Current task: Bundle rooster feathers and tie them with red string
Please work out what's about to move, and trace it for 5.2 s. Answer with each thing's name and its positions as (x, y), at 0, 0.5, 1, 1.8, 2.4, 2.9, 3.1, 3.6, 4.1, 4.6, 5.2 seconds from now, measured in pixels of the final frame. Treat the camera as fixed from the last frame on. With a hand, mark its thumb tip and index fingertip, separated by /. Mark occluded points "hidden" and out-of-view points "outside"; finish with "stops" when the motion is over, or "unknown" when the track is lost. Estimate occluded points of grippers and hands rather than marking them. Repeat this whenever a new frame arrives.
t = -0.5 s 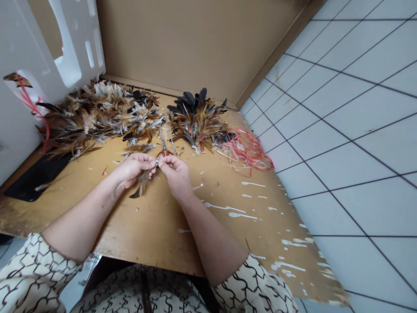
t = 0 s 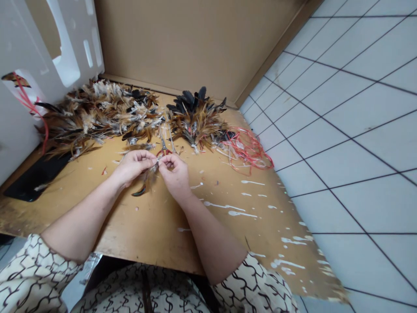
small bunch of brown feathers: (149, 177) (152, 179) (154, 180) (154, 181) (153, 182) (153, 183) (147, 183) (153, 164) (151, 161) (154, 165) (154, 165)
left hand: (161, 163)/(157, 161) (158, 160)/(151, 161) (158, 162)/(154, 164) (155, 163)/(153, 165) (152, 163)/(153, 165) (158, 164)/(155, 164) (159, 166)/(155, 163) (154, 163)/(154, 164) (153, 158)/(150, 160) (153, 164)/(154, 167) (157, 161)/(156, 158)
right hand: (160, 162)/(160, 164) (161, 160)/(160, 162) (158, 161)/(156, 164) (158, 162)/(156, 166) (157, 162)/(156, 167) (158, 163)/(156, 167) (159, 164)/(157, 167) (160, 162)/(159, 164) (160, 171)/(161, 172) (158, 162)/(161, 161) (154, 168)/(158, 170)

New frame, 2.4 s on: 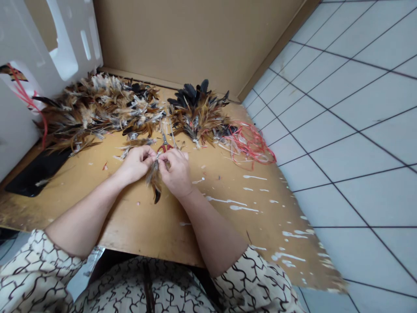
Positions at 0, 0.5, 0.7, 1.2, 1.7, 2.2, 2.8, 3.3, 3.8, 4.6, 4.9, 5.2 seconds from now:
small bunch of brown feathers: (154, 177) (155, 178) (148, 178) (155, 159) (153, 156) (155, 160) (155, 160) (164, 145) (180, 142) (179, 128) (174, 129) (173, 127)
left hand: (154, 158)/(155, 160) (159, 159)/(157, 159) (161, 161)/(157, 158) (156, 159)/(156, 159) (154, 153)/(152, 155) (154, 159)/(156, 162) (159, 156)/(158, 153) (161, 169)/(161, 169) (152, 172)/(156, 177) (52, 259)/(66, 246) (135, 182)/(129, 176) (174, 149)/(165, 144)
right hand: (159, 157)/(158, 162) (160, 158)/(157, 163) (160, 159)/(158, 162) (161, 157)/(161, 159) (162, 166)/(163, 167) (159, 157)/(162, 156) (156, 163)/(159, 165) (161, 154)/(168, 160) (174, 146)/(180, 149) (173, 137)/(180, 138) (168, 138)/(174, 141) (163, 141)/(168, 146)

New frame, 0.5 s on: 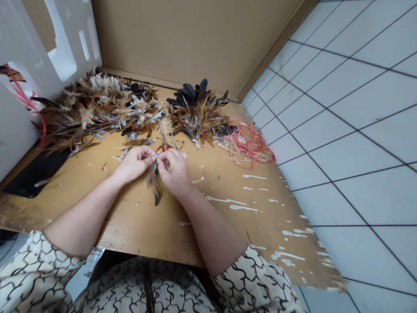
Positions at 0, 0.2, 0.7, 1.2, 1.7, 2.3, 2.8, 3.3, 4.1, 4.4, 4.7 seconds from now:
small bunch of brown feathers: (154, 178) (148, 178) (154, 159) (152, 156) (155, 160) (154, 160) (163, 145) (179, 142) (178, 128) (173, 129) (171, 126)
left hand: (158, 159)/(156, 159) (160, 161)/(156, 158) (155, 159)/(155, 159) (153, 153)/(151, 155) (153, 159)/(155, 162) (158, 156)/(157, 153) (161, 169)/(160, 169) (151, 172)/(155, 177) (51, 260)/(65, 247) (134, 182)/(128, 177) (172, 148)/(163, 144)
right hand: (159, 158)/(157, 163) (159, 159)/(158, 162) (161, 157)/(160, 159) (161, 166)/(162, 167) (158, 157)/(161, 156) (155, 163)/(158, 165) (160, 154)/(167, 160) (173, 146)/(179, 149) (172, 137)/(179, 138) (167, 138)/(173, 141) (162, 141)/(167, 146)

